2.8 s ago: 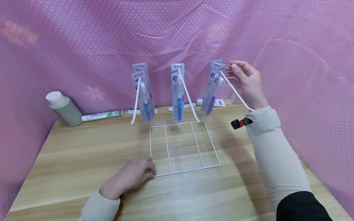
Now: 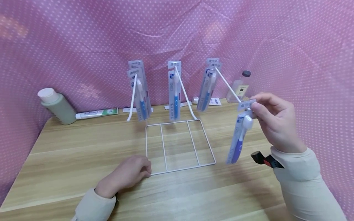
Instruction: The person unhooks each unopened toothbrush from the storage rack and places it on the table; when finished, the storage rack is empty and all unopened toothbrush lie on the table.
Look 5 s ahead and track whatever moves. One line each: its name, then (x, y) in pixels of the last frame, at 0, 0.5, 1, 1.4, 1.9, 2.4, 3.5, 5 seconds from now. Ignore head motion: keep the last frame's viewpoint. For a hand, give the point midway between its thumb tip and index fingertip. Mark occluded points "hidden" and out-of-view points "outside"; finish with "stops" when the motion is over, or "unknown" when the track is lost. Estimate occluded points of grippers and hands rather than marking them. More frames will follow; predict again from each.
packaged purple toothbrush: (241, 132) (245, 130) (229, 136) (226, 139) (228, 140) (224, 137) stops
packaged blue toothbrush: (209, 88) (209, 88) (209, 88) (209, 88) (209, 88) (209, 88) (212, 95) (237, 133)
right hand: (249, 103) (244, 97) (220, 112) (218, 117) (219, 114) (227, 70) (214, 69) (243, 107)

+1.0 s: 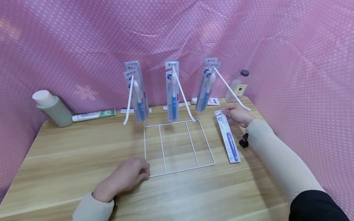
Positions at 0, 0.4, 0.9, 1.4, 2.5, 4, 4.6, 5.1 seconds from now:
packaged blue toothbrush: (206, 88) (206, 88) (206, 88) (206, 88) (210, 95) (237, 135) (251, 135) (250, 129)
right hand: (219, 112) (217, 116) (217, 114) (225, 70) (213, 68) (242, 107) (260, 103) (248, 97)

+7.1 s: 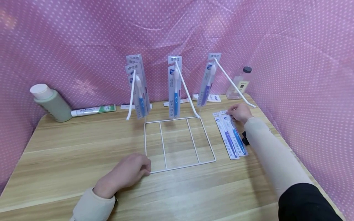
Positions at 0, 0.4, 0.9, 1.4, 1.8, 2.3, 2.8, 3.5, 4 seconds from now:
packaged purple toothbrush: (209, 80) (209, 80) (209, 80) (209, 80) (208, 80) (208, 83) (213, 91) (228, 117) (250, 136)
right hand: (225, 113) (225, 103) (224, 61) (218, 55) (216, 55) (216, 55) (220, 63) (237, 87) (255, 99)

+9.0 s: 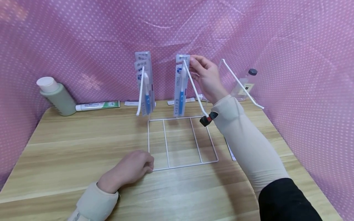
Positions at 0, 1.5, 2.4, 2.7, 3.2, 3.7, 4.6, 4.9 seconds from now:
packaged blue toothbrush: (181, 86) (190, 110) (205, 141) (220, 145) (265, 138) (264, 128) (258, 134) (258, 135)
right hand: (187, 60) (192, 83) (205, 111) (218, 117) (256, 106) (257, 102) (247, 115) (247, 115)

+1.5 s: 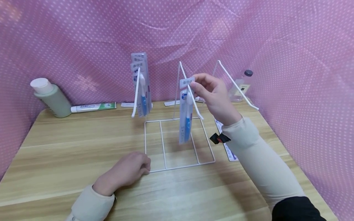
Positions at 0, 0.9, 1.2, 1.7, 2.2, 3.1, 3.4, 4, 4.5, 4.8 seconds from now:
packaged blue toothbrush: (186, 111) (201, 142) (215, 146) (261, 139) (260, 129) (254, 135) stops
right hand: (188, 84) (201, 112) (214, 118) (252, 107) (253, 103) (244, 115) (243, 115) (241, 116) (236, 103) (214, 127)

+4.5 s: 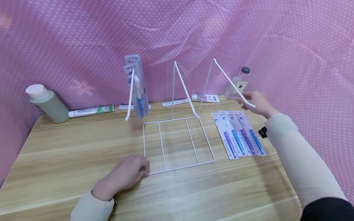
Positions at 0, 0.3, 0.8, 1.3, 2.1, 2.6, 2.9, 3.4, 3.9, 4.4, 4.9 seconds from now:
packaged blue toothbrush: (136, 93) (136, 93) (136, 93) (136, 93) (136, 93) (138, 90) (138, 91) (133, 104) (130, 121) (127, 137) (124, 141)
left hand: (145, 175) (146, 174) (141, 173) (142, 173) (122, 81) (125, 65) (127, 67) (123, 82) (119, 99) (116, 108) (110, 109)
right hand: (233, 101) (212, 125) (199, 152) (199, 153) unknown

